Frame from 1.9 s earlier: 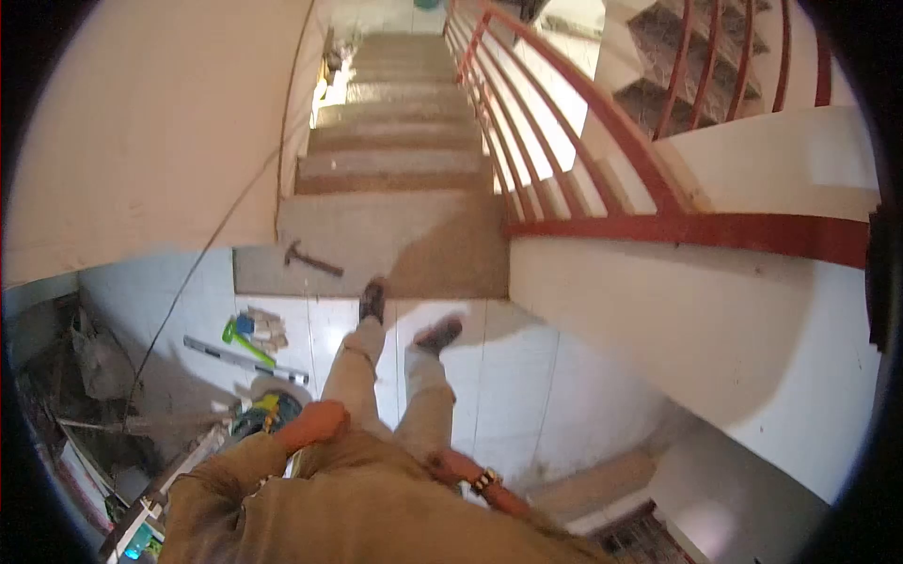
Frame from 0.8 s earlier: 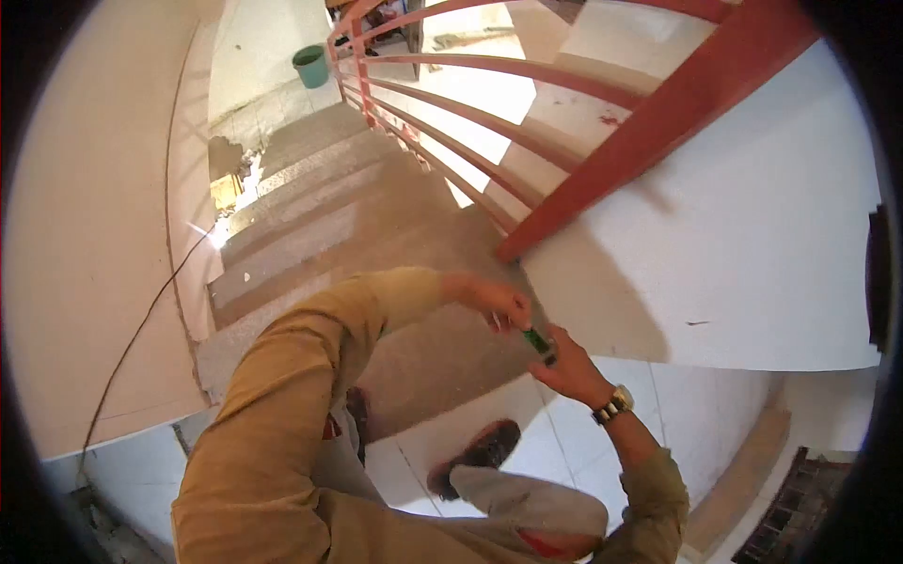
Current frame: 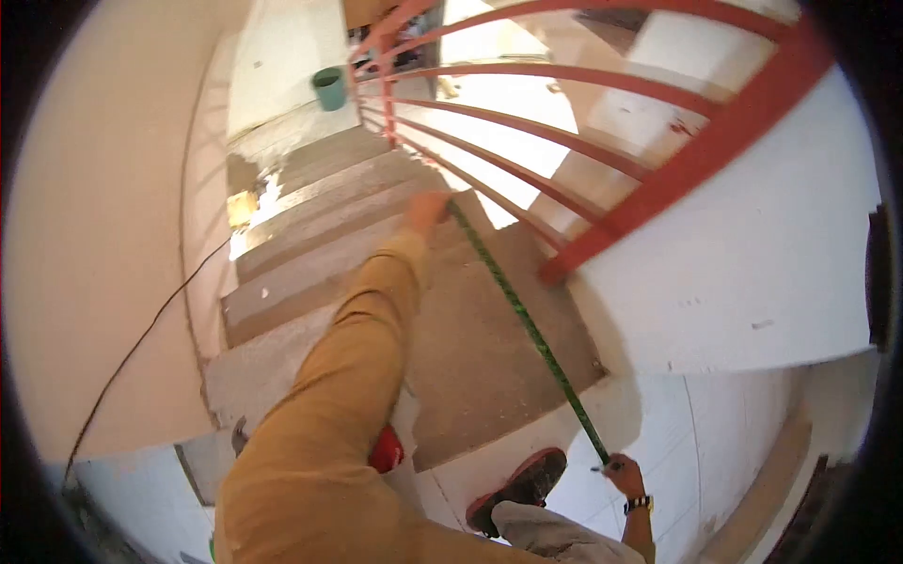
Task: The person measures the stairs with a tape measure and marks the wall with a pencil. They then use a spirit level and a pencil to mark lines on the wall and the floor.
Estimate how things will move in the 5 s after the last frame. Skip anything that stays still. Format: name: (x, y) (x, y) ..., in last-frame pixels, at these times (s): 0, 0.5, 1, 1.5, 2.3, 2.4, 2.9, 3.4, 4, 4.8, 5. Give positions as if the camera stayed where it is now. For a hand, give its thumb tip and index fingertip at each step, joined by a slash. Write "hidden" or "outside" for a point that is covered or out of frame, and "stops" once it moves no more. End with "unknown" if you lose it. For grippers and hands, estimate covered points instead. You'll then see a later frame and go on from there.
left hand: (445, 211)/(451, 203) (454, 199)/(456, 197) (500, 242)/(493, 243) (511, 253)/(511, 230) (464, 240)/(466, 228) (457, 235)/(461, 224) (458, 237)/(459, 230) (465, 243)/(464, 239) (460, 246)/(461, 242) (464, 248)/(462, 248) (462, 232)/(459, 234)

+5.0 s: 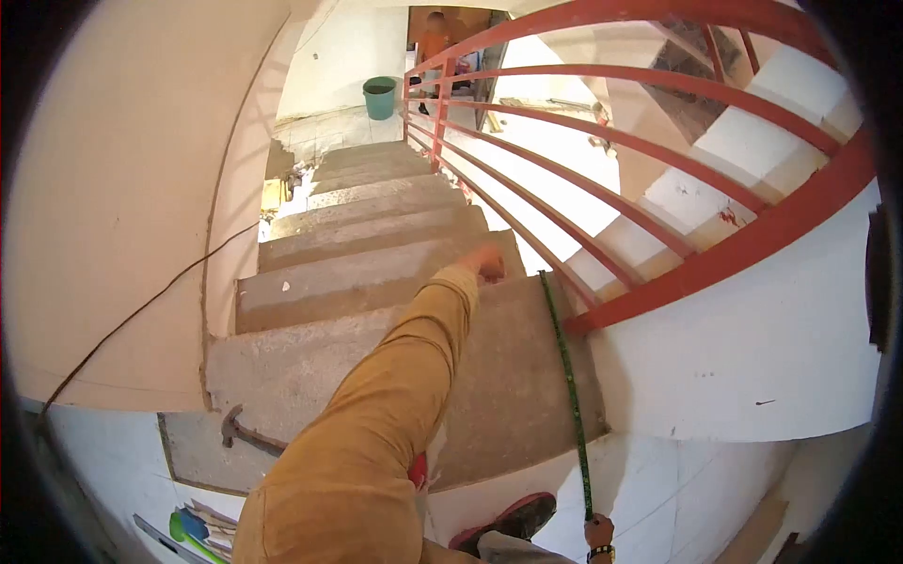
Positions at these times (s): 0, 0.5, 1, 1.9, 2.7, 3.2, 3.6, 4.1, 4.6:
left hand: (502, 274)/(498, 275) (462, 266)/(456, 264) (476, 275)/(472, 270) (474, 269)/(473, 267) (521, 55)/(525, 38) (503, 290)/(497, 290) (545, 334)/(559, 318) (564, 345)/(559, 334) (570, 346)/(564, 340)

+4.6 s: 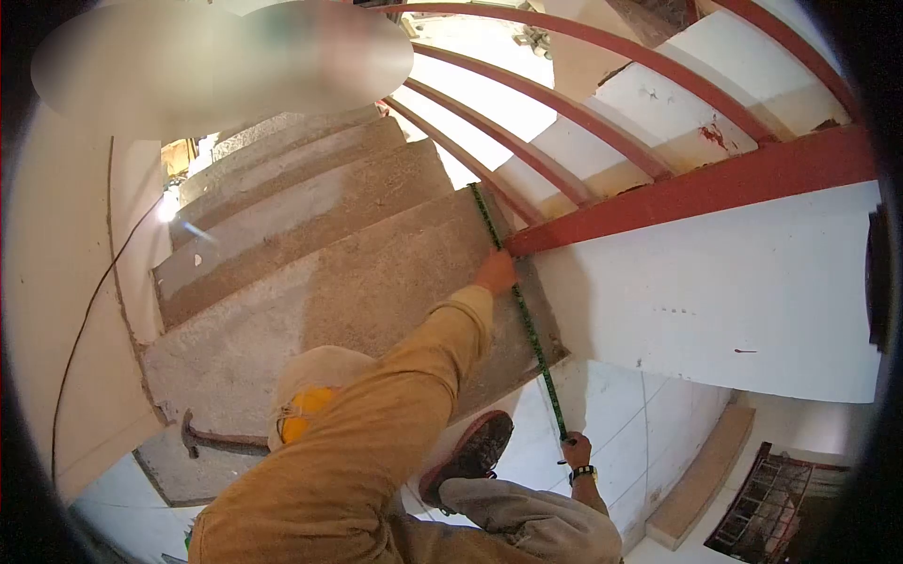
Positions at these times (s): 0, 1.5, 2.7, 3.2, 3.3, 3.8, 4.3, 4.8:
left hand: (513, 267)/(505, 261) (501, 259)/(509, 247) (336, 156)/(344, 152) (356, 146)/(365, 147) (354, 150)/(364, 150) (370, 157)/(376, 151) (326, 183)/(328, 185) (329, 175)/(333, 166)

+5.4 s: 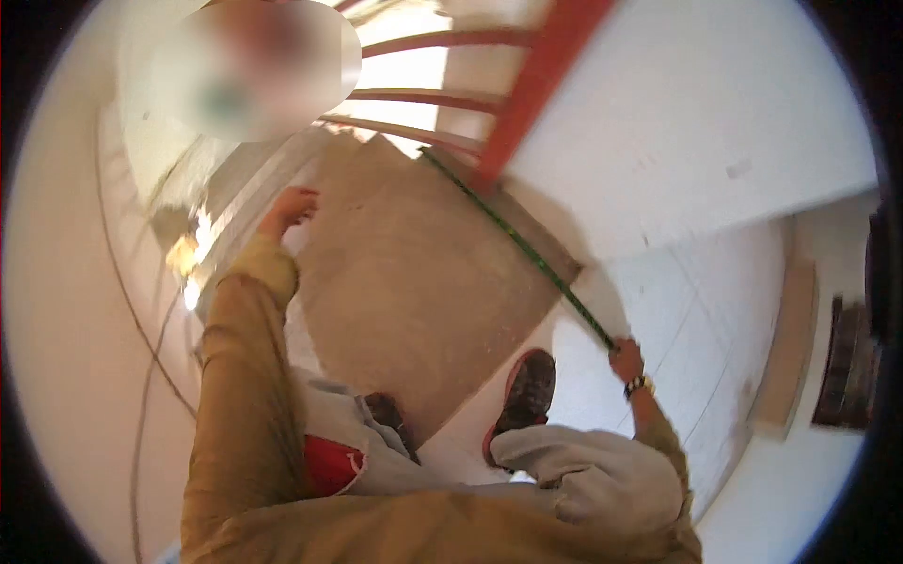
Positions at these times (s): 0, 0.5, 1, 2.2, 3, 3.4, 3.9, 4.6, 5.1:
left hand: (313, 203)/(319, 194) (315, 202)/(322, 197) (326, 168)/(335, 157) (393, 263)/(476, 151) (385, 273)/(459, 162) (401, 274)/(479, 173) (420, 288)/(490, 210) (444, 299)/(476, 353) (439, 295)/(476, 334)
right hand: (612, 349)/(613, 344) (614, 350)/(614, 341) (611, 329)/(607, 324) (611, 311)/(609, 309) (611, 304)/(609, 303) (612, 302)/(611, 303) (615, 319)/(615, 321) (614, 346)/(615, 337) (616, 345)/(615, 337)

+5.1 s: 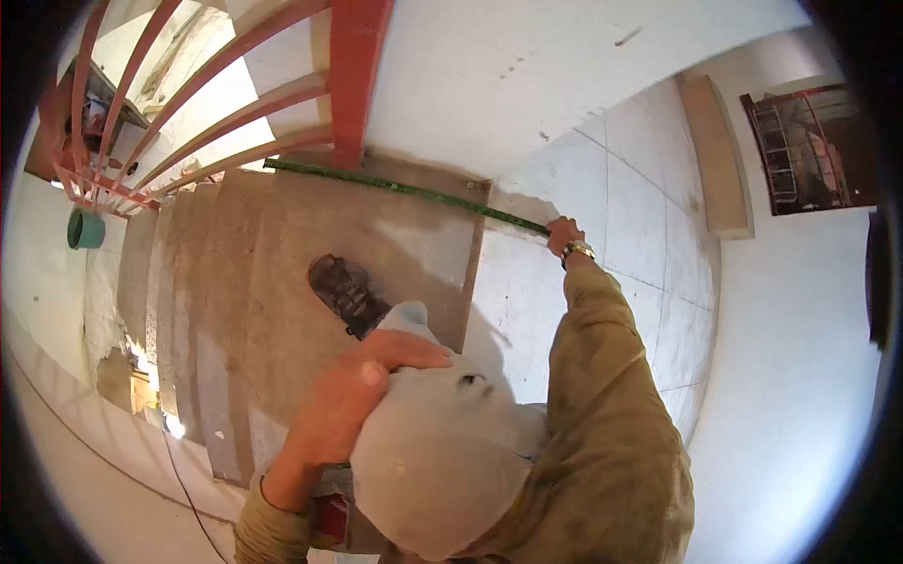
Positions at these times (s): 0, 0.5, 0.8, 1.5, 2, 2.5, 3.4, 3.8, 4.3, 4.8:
tape measure with green blade: (555, 233) (561, 236) (557, 234) hidden hidden hidden (178, 502) outside outside (357, 559)
claw hammer: (343, 531) (343, 531) (343, 531) (343, 531) (343, 531) (343, 531) (343, 531) (343, 531) (362, 499) (204, 393)
left hand: (378, 369)/(433, 362) (344, 301)/(399, 287) (318, 357)/(344, 230) (303, 339)/(299, 313) (284, 369)/(273, 350) (291, 404)/(279, 390) outside/(182, 548) outside outside/(380, 561) (338, 550)/(346, 546)
right hand: (556, 237)/(550, 229) (556, 234)/(554, 231) (556, 236)/(553, 229) (577, 220)/(575, 211) (570, 211)/(570, 200) (487, 191)/(485, 179) outside/(180, 556) (332, 536)/(322, 533) (367, 508)/(359, 514) (214, 404)/(209, 399)

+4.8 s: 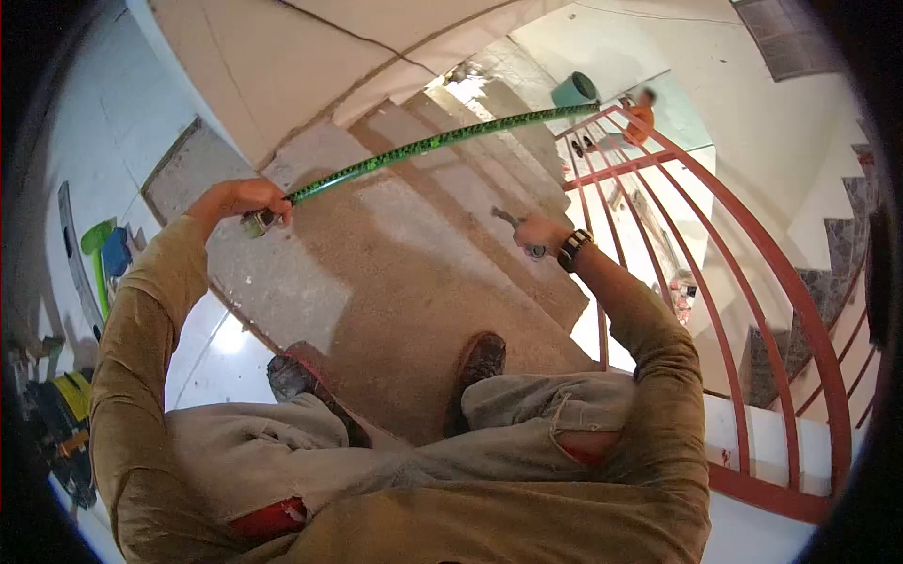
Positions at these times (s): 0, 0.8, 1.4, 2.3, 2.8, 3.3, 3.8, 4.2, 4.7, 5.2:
tape measure with green blade: (260, 221) (219, 239) (327, 212) (160, 317) (151, 331) (168, 385) (178, 404) stops
claw hammer: (525, 233) (455, 212) (455, 212) (455, 212) (455, 212) (455, 212) (455, 212) (455, 212) (455, 212) hidden
pink pencil: hidden hidden hidden (177, 340) (240, 433) (265, 383) (251, 357) (283, 287) (321, 247) (237, 210)
left hand: (288, 210)/(283, 222) (251, 227)/(253, 233) (332, 224)/(337, 226) (174, 300)/(176, 305) (167, 312)/(170, 312) (172, 360)/(180, 365) (79, 427)/(70, 426) (71, 458)/(73, 454) unknown
right hand: (520, 242)/(528, 241) (500, 164)/(496, 161) (144, 356)/(197, 327) (207, 386)/(199, 384) (272, 461)/(253, 449) (286, 384)/(281, 388) (271, 353)/(267, 364) (301, 289)/(296, 297) (340, 252)/(334, 258) (249, 233)/(244, 236)

